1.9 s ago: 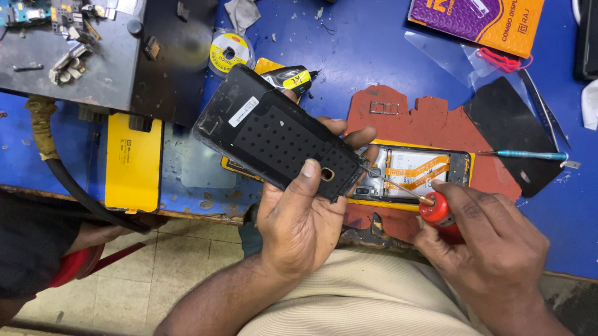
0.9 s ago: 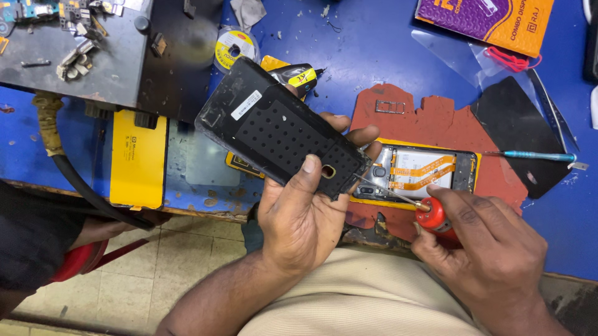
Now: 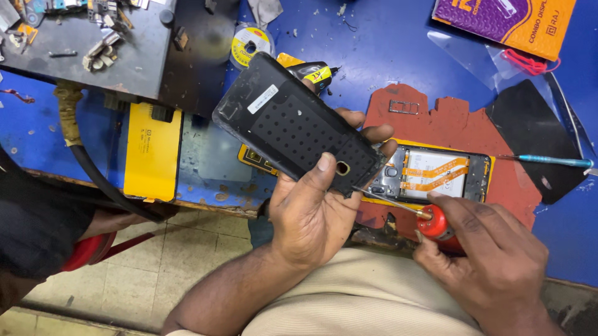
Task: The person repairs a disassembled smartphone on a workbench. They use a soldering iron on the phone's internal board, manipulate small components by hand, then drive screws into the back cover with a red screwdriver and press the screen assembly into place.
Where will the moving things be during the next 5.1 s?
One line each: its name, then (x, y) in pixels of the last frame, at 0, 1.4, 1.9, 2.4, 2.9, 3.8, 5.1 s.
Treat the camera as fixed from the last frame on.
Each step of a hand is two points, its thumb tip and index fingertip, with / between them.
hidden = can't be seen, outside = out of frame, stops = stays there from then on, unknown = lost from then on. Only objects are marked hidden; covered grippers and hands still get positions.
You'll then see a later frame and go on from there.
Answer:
black phone back cover: (297, 126) (398, 161) (409, 213) (420, 268) (425, 285) (421, 321) (427, 169)
red electric screwdriver tool: (439, 226) hidden hidden hidden hidden outside hidden
left hand: (327, 154)/(339, 115) (359, 201)/(357, 169) (400, 246)/(403, 215) (413, 240)/(405, 232) (411, 235)/(406, 228) (391, 291)/(398, 282) (333, 168)/(335, 161)

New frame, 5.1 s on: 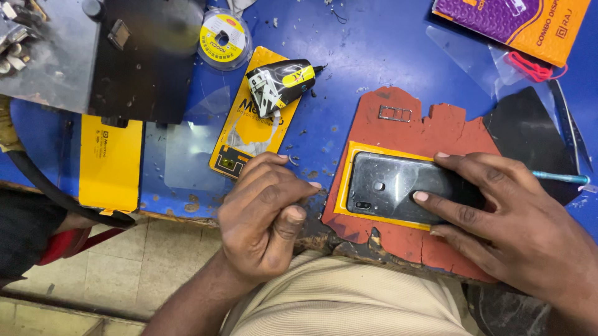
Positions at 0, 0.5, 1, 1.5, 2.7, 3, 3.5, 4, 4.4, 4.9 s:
left hand: (306, 202)/(312, 188) (316, 200)/(321, 188) (334, 218)/(359, 194) (329, 220)/(359, 194) (331, 227)/(344, 207) (337, 225)/(349, 203) (332, 220)/(346, 197) (341, 229)/(355, 201) (338, 226)/(351, 198) (340, 223)/(354, 197)

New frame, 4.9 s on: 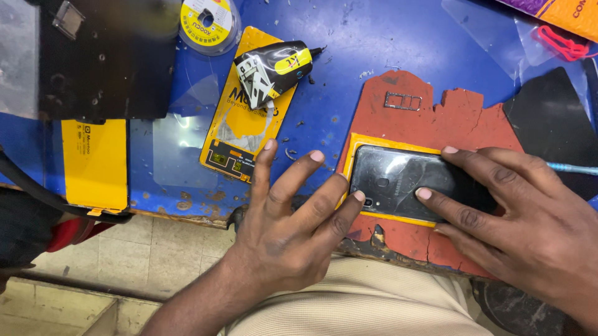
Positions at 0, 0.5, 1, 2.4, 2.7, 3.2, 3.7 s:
black phone back cover: (422, 185) (423, 184) (425, 184) (433, 183) (435, 182) (449, 181) (451, 183)
left hand: (340, 226)/(355, 199) (363, 219)/(376, 188) (376, 211)/(381, 186) (396, 217)/(411, 155) (413, 220)/(434, 154) (429, 214)/(447, 157) (434, 215)/(451, 158)
right hand: (447, 231)/(425, 189) (447, 231)/(425, 191) (445, 231)/(424, 190) (465, 230)/(454, 203) (465, 228)/(453, 203) (548, 195)/(559, 182) (501, 223)/(537, 178)

